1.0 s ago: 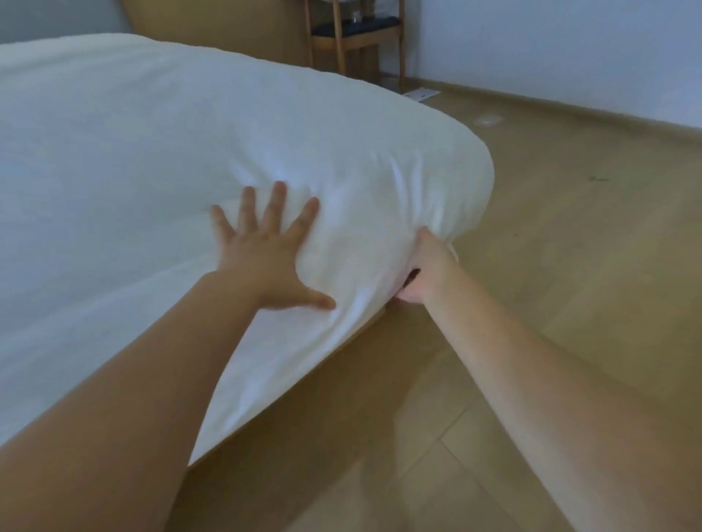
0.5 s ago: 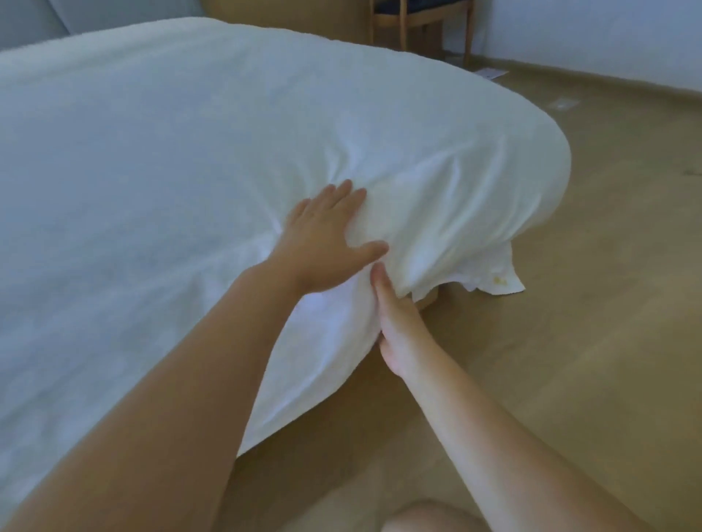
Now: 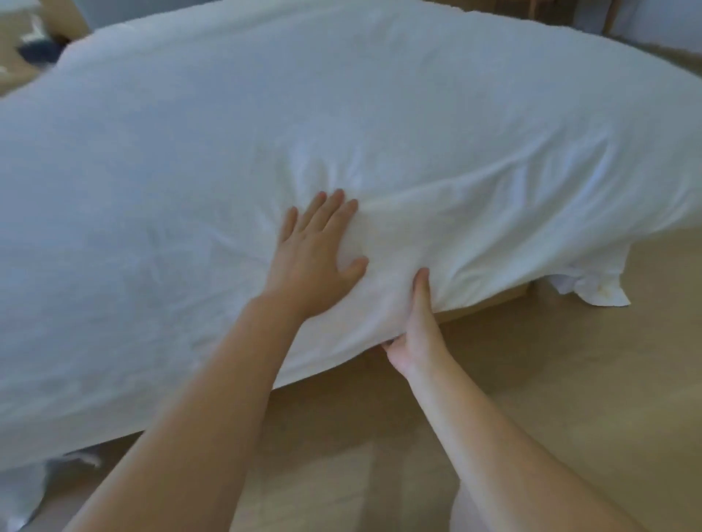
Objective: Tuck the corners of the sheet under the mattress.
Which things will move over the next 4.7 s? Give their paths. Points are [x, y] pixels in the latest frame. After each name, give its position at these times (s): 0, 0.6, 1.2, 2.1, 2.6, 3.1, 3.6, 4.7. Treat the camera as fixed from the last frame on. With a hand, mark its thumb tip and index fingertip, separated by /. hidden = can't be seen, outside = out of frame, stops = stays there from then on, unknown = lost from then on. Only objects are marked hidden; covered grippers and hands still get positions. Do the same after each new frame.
white bed sheet: [318, 165] [161, 227] [22, 255] outside outside outside outside outside
left hand: [361, 252]/[348, 189] [174, 349]/[128, 289] outside outside outside outside outside outside
right hand: [422, 265]/[378, 268] [182, 354]/[203, 375] [30, 382]/outside outside outside outside outside outside

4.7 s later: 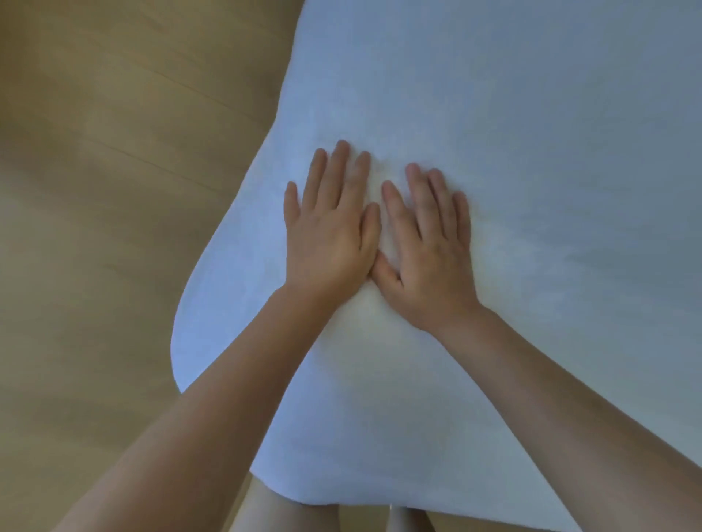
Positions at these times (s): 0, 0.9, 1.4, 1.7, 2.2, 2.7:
white bed sheet: [505, 241] outside outside outside outside outside
left hand: [365, 202]/[354, 149] outside outside outside outside outside
right hand: [373, 241]/[393, 187] outside outside outside outside outside

